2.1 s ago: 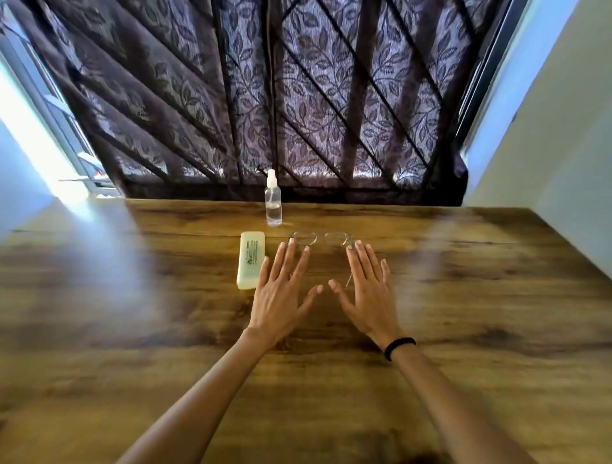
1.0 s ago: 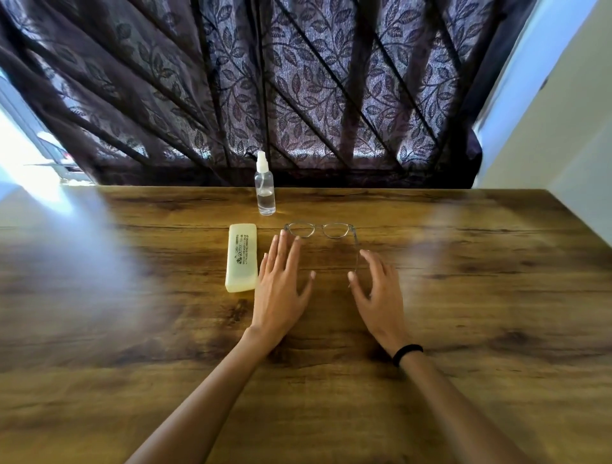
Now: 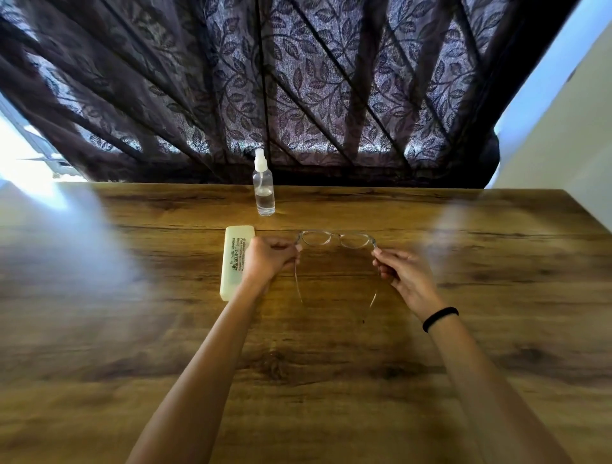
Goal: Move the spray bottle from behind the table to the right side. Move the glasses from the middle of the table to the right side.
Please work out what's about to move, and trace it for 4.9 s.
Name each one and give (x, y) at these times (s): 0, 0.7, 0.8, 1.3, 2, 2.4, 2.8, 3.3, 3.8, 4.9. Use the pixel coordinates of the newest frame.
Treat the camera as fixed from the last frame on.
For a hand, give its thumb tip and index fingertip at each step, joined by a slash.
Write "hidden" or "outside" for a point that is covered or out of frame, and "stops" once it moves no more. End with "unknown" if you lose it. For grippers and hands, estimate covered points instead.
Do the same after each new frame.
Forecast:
thin-framed eyeglasses: (336, 239) (341, 254) stops
clear spray bottle with white nozzle: (264, 188) (264, 188) (264, 188) (264, 188) (281, 179) (382, 185) (423, 235) (423, 249) (417, 247) (417, 247)
left hand: (301, 249)/(296, 247) (300, 256)/(296, 258) (294, 244)/(289, 246) (267, 185)/(248, 176) (288, 189)/(279, 177) (385, 201)/(377, 181) (418, 251)/(412, 223) (416, 263)/(411, 235) (360, 242)/(355, 212) (254, 271)/(224, 240)
right hand: (374, 252)/(373, 252) (384, 264)/(382, 266) (388, 258)/(385, 263) (320, 195)/(322, 194) (284, 185)/(286, 177) (380, 195)/(384, 184) (420, 245)/(424, 232) (419, 260)/(423, 243) (440, 231)/(446, 219) (247, 260)/(251, 248)

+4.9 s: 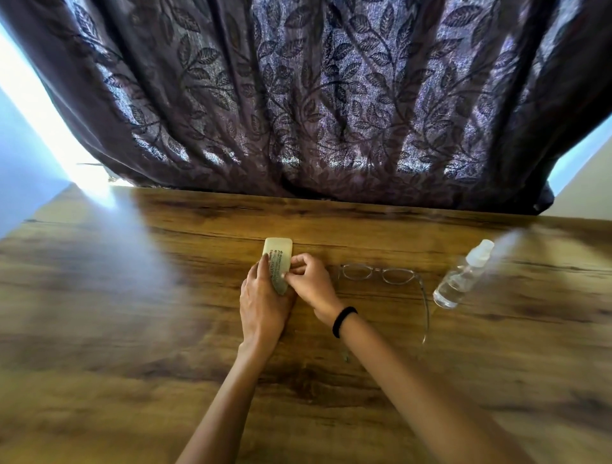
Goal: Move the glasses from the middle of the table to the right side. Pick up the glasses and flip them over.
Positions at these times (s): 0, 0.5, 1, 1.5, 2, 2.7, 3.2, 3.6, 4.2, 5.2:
thin-framed eyeglasses: (378, 273) (378, 273) (378, 273) (378, 273) (379, 273) (376, 282) (376, 257) (393, 185) (369, 156) (354, 183)
pale yellow glasses case: (274, 274) (275, 273) (281, 279) (289, 283) (296, 285) stops
left hand: (290, 285)/(263, 252) (291, 285)/(262, 252) (292, 294)/(266, 258) (304, 291)/(270, 253) (323, 300)/(341, 273) (339, 283)/(344, 271) (332, 257)/(334, 247) (344, 200)/(346, 179) (349, 99)/(350, 95) (359, 117)/(358, 116)
right hand: (283, 273)/(288, 261) (283, 275)/(288, 261) (285, 282)/(292, 267) (300, 281)/(310, 257) (435, 303)/(426, 283) (433, 301)/(427, 280) (437, 261)/(437, 245) (460, 198)/(459, 180) (478, 198)/(489, 178) (348, 264)/(359, 222)

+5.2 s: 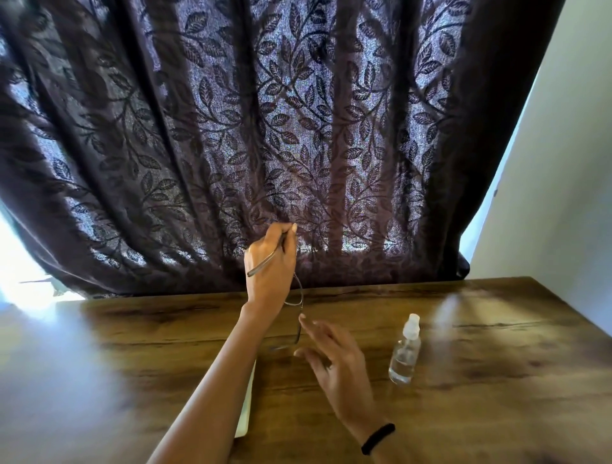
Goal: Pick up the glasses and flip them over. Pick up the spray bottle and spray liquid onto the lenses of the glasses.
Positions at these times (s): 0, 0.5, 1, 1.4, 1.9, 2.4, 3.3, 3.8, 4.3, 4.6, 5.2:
thin-framed eyeglasses: (295, 277) (300, 267) (323, 264) (319, 256) (320, 259) (317, 259) stops
clear spray bottle with white nozzle: (405, 353) (405, 353) (405, 353) (405, 353) (405, 353) (391, 337) (344, 332) (347, 331) (379, 322) (375, 329) (416, 363)
left hand: (289, 227)/(289, 226) (274, 234)/(272, 228) (278, 274)/(284, 262) (275, 270)/(280, 261) (275, 269)/(280, 258) (272, 268)/(276, 258) (271, 264)/(277, 254) (271, 265)/(276, 255) (269, 267)/(275, 256) (272, 268)/(277, 257) (265, 272)/(272, 261)
right hand: (298, 356)/(302, 314) (345, 300)/(342, 288) (377, 259)/(373, 245) (382, 266)/(388, 249) (393, 328)/(412, 302) (372, 319)/(401, 285) (324, 314)/(338, 269) (331, 305)/(344, 269) (367, 294)/(394, 256) (359, 299)/(380, 264) (395, 341)/(426, 314)

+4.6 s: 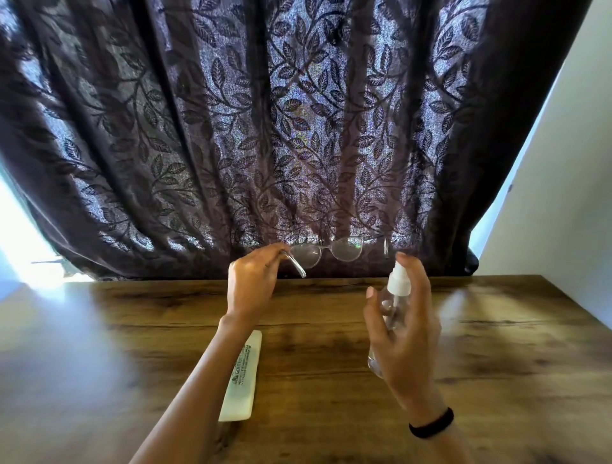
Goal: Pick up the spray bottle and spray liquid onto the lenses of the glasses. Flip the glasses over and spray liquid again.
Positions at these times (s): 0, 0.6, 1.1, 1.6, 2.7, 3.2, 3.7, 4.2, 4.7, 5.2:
thin-framed eyeglasses: (325, 250) (324, 252) (322, 255) (324, 261) (321, 279) (307, 254) (285, 270) (339, 253) (334, 251) (331, 243)
clear spray bottle with white nozzle: (390, 318) (424, 355) (431, 365) (435, 376) (435, 376) (435, 376) (435, 376) (435, 376) (433, 369) (370, 302)
left hand: (279, 256)/(285, 245) (272, 259)/(280, 249) (270, 261)/(278, 254) (276, 264)/(280, 254) (277, 265)/(271, 258) (343, 274)/(349, 261) (328, 279)/(333, 270) (289, 262)/(299, 249) (276, 264)/(278, 251) (277, 254)/(274, 241)
right hand: (368, 289)/(392, 254) (402, 333)/(434, 308) (406, 351)/(444, 321) (421, 285)/(421, 270) (358, 272)/(357, 262) (355, 274)/(351, 272) (353, 276)/(347, 271) (411, 272)/(424, 259) (415, 350)/(437, 321) (344, 280)/(354, 239)

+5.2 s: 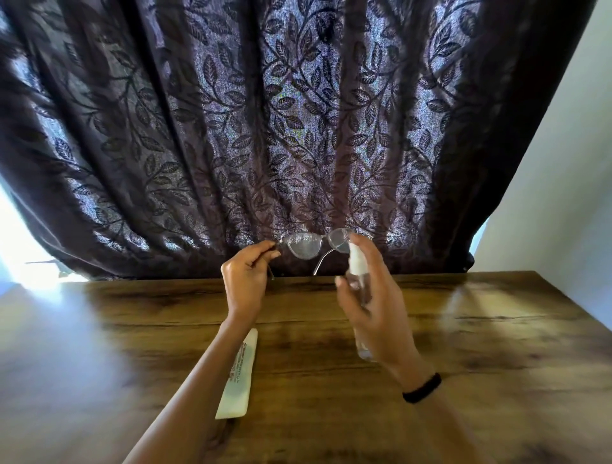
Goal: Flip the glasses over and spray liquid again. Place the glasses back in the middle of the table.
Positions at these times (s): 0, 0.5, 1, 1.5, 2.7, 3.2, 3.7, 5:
thin-framed eyeglasses: (325, 240) (321, 238) (319, 242) (329, 248) (329, 273) (319, 320) (321, 350) (313, 365)
clear spray bottle with white nozzle: (361, 297) (384, 286) (432, 312) (418, 347) (417, 356) stops
pale yellow glasses case: (239, 373) (239, 373) (239, 373) (239, 373) (239, 373) (239, 373) (239, 373) (229, 381)
left hand: (271, 252)/(269, 239) (264, 249)/(264, 236) (262, 254)/(262, 236) (271, 257)/(270, 244) (267, 268)/(271, 253) (272, 295)/(287, 286) (283, 327)/(294, 318) (266, 366)/(236, 323)
right hand: (337, 276)/(347, 235) (362, 256)/(378, 219) (413, 285)/(454, 250) (393, 333)/(429, 296) (367, 252)/(351, 281) (358, 300)/(357, 308) (365, 322)/(367, 330) (262, 345)/(257, 354)

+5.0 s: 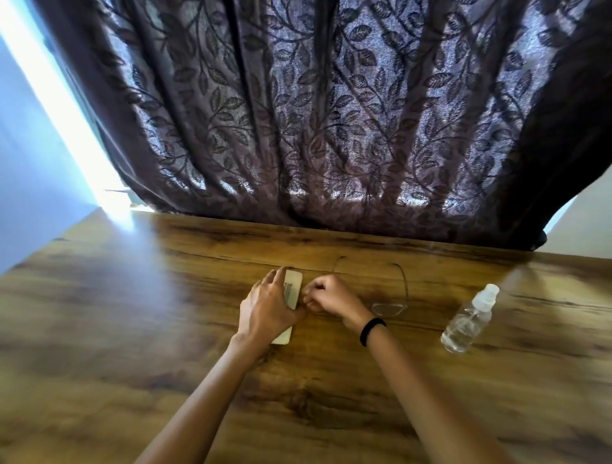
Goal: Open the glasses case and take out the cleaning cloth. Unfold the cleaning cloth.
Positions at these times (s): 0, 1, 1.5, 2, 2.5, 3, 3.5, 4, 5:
pale yellow glasses case: (286, 305) (286, 296) (286, 299) (281, 306) (277, 306) (276, 307) (268, 309) (265, 304) (265, 304)
gray-green cleaning cloth: hidden hidden hidden (287, 308) (287, 308) (286, 309) (293, 284) (353, 277) (373, 290)
left hand: (309, 307)/(284, 264) (295, 307)/(277, 272) (299, 309)/(275, 271) (286, 298)/(277, 276) (281, 291)/(278, 283) (281, 292)/(274, 279) (281, 278)/(268, 249) (365, 294)/(360, 256) (370, 279)/(374, 280)
right hand: (307, 288)/(301, 295) (287, 298)/(303, 293) (299, 295)/(307, 288) (294, 308)/(312, 294) (294, 293)/(297, 286) (292, 287)/(292, 284) (296, 270)/(300, 273) (370, 249)/(358, 264) (392, 283)/(383, 283)

